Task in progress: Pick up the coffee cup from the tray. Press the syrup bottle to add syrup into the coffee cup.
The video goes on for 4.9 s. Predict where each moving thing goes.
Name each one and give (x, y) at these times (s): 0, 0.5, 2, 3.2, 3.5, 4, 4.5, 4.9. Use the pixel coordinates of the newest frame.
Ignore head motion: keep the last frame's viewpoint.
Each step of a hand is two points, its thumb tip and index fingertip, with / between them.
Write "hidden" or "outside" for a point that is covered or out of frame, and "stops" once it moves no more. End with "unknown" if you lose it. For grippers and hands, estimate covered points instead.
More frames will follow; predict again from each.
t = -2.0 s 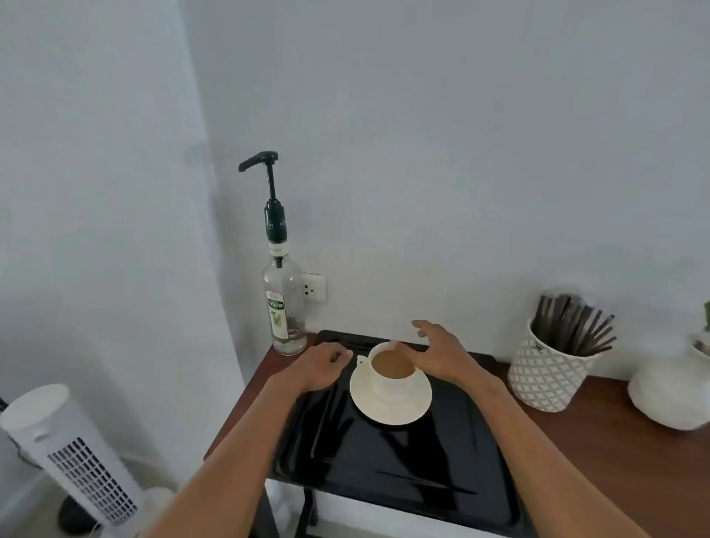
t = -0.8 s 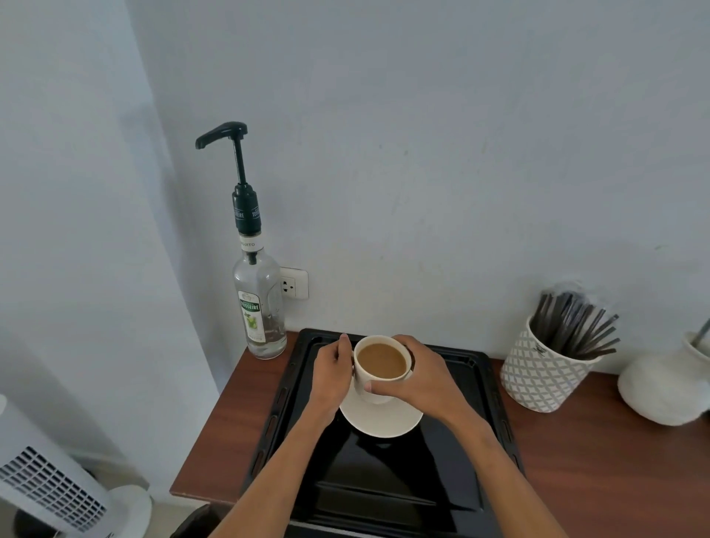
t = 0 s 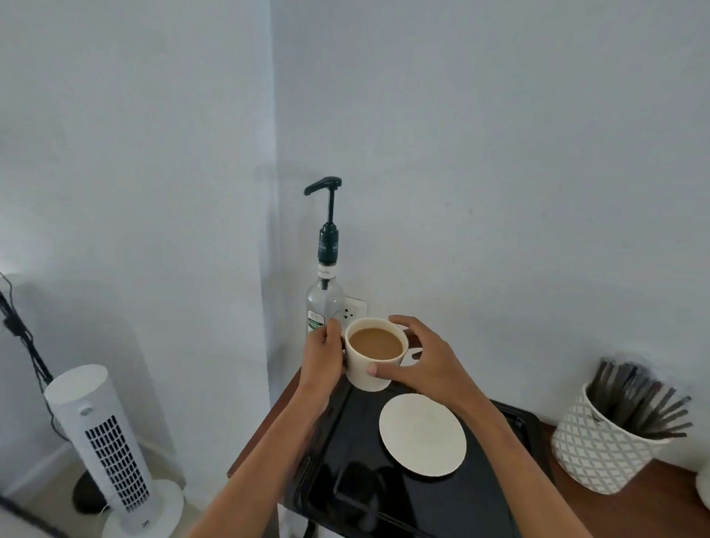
white coffee cup: (374, 353) (299, 319) (295, 225) (304, 225) stops
dark green syrup pump head: (327, 183) (327, 183) (329, 191) (331, 196) (330, 200) (332, 193) (332, 197) (333, 198)
left hand: (334, 323)/(348, 346) (259, 291)/(258, 313) (262, 203)/(254, 217) (271, 203)/(269, 216) (271, 204)/(275, 219) (264, 206)/(262, 221) (269, 205)/(268, 218) (268, 205)/(268, 218)
right hand: (369, 369)/(384, 319) (342, 229)/(349, 227) (313, 158)/(304, 204) (315, 164)/(315, 206) (314, 164)/(314, 209) (318, 153)/(313, 208) (318, 161)/(316, 207) (319, 162)/(318, 207)

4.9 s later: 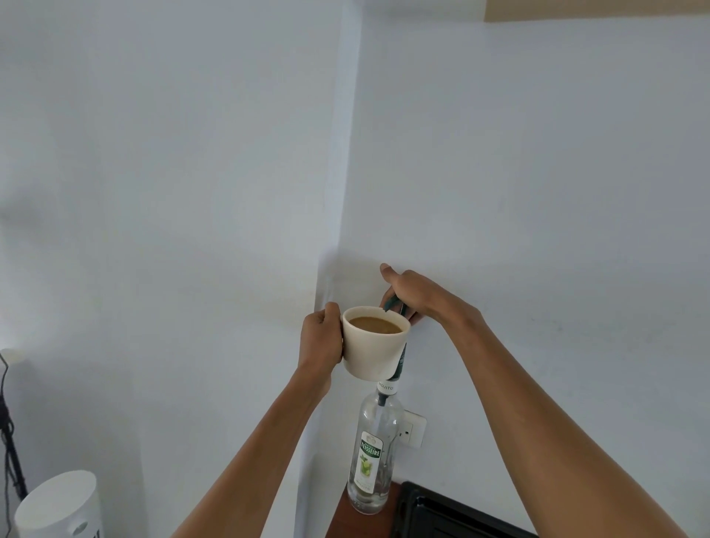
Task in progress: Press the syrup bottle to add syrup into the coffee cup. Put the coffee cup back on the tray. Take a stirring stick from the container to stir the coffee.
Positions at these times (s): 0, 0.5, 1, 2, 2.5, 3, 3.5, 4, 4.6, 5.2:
white coffee cup: (374, 343) (377, 345) (377, 347) (470, 476) outside outside outside stops
left hand: (332, 311)/(335, 330) (334, 315)/(336, 331) (335, 315)/(340, 333) (418, 408)/(436, 459) (484, 500)/outside outside outside outside outside outside
right hand: (383, 264)/(378, 309) (386, 268)/(387, 307) (396, 244)/(384, 298) (473, 508)/(470, 445) outside/(536, 515) outside outside outside outside outside

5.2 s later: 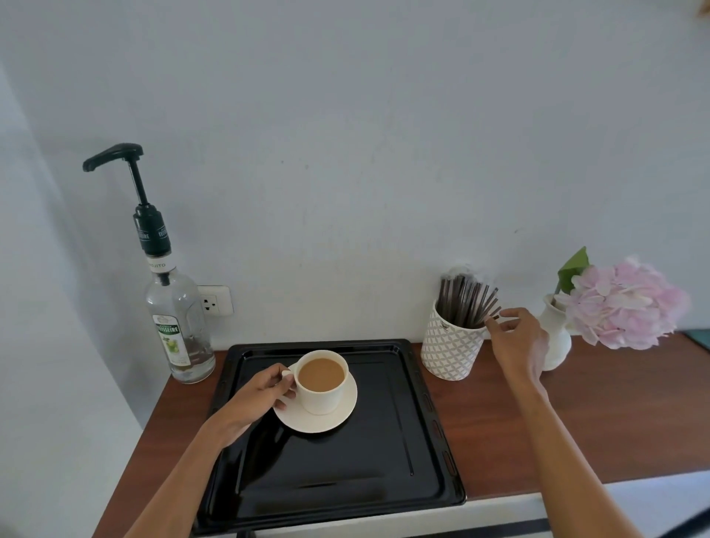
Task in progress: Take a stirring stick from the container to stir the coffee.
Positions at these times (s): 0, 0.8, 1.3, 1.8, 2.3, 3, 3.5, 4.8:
dark brown stirring stick: hidden hidden (434, 283) (339, 343) (327, 361) (330, 344) (323, 347) (339, 339)
right hand: (489, 318)/(500, 316) (456, 309)/(457, 318) (435, 259)/(437, 269) (343, 311)/(345, 329) (319, 341)/(319, 367) (329, 325)/(326, 349) (323, 325)/(321, 351) (336, 316)/(337, 343)

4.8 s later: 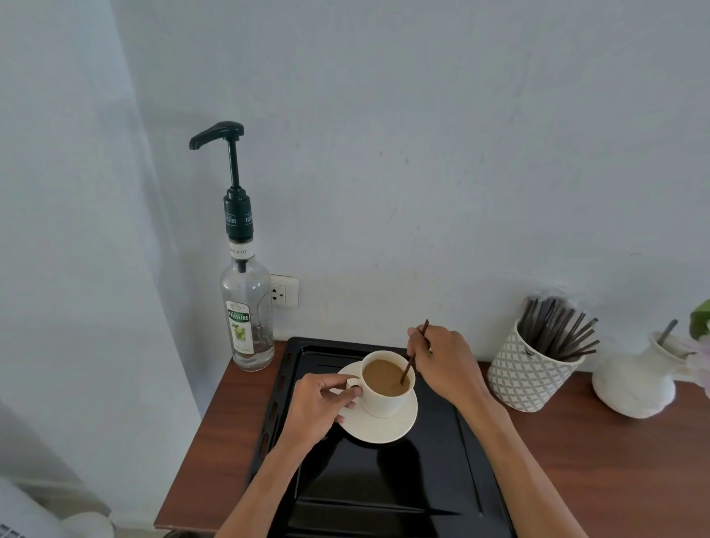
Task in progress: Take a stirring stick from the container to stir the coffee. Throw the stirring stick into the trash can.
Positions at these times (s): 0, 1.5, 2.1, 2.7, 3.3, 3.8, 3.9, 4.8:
dark brown stirring stick: (414, 353) (398, 358) (396, 347) (413, 359) (400, 355) (405, 345) (417, 352) (270, 396)
left hand: (358, 390)/(360, 381) (356, 385)/(358, 379) (356, 383)/(360, 377) (355, 382)/(359, 373) (356, 382)/(359, 375) (354, 382)/(359, 379) (353, 381)/(356, 377) (42, 446)/(52, 415)
right hand: (413, 327)/(412, 356) (402, 334)/(398, 361) (403, 325)/(398, 349) (418, 331)/(415, 358) (403, 331)/(399, 358) (403, 330)/(398, 354) (411, 335)/(408, 360) (242, 427)/(209, 438)

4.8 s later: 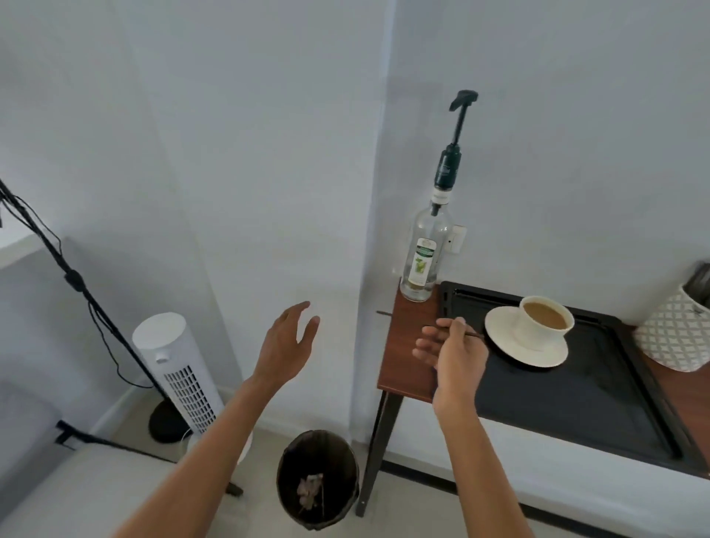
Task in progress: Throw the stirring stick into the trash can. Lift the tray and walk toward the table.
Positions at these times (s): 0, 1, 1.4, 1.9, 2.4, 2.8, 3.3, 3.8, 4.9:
black rectangular tray: (557, 368) (557, 368) (557, 368) (557, 368) (557, 368) (557, 368) (557, 368) (557, 368) (540, 365)
dark brown stirring stick: (427, 325) (346, 455) (345, 474) (310, 487) (310, 487) (310, 487) (310, 487) hidden hidden
left hand: (315, 318)/(307, 303) (318, 358)/(296, 320) (314, 361)/(297, 323) (309, 361)/(297, 326) (286, 401)/(280, 375) (247, 390)/(247, 360) (298, 321)/(294, 289) (457, 333)/(443, 299) (456, 327)/(437, 312)
right hand: (461, 321)/(436, 325) (337, 427)/(328, 428) (332, 442)/(326, 444) (331, 459)/(334, 456) (322, 441)/(327, 438) (287, 370)/(311, 362) (348, 317)/(378, 300) (519, 353)/(544, 337) (640, 371)/(650, 377)

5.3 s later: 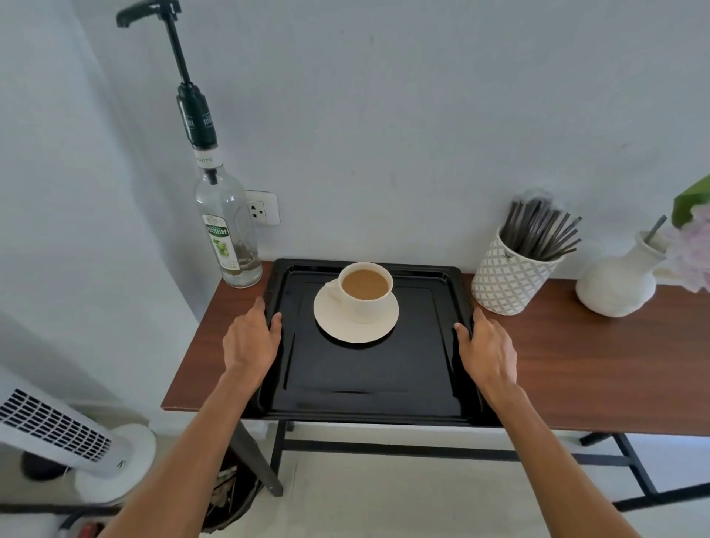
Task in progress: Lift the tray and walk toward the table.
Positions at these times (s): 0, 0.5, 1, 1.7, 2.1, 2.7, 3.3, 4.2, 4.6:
white coffee cup: (364, 292) (353, 313) (275, 348) outside outside hidden hidden hidden hidden
white saucer: (356, 311) (346, 333) (274, 369) outside outside hidden hidden hidden hidden
black rectangular tray: (368, 338) (362, 363) (301, 398) outside outside hidden hidden hidden hidden
left hand: (276, 312)/(262, 299) (260, 345)/(246, 333) (161, 415)/(143, 400) outside unknown
right hand: (464, 325)/(476, 321) (463, 333)/(472, 333) (402, 341)/(411, 340) (149, 412)/(173, 408) outside outside unknown

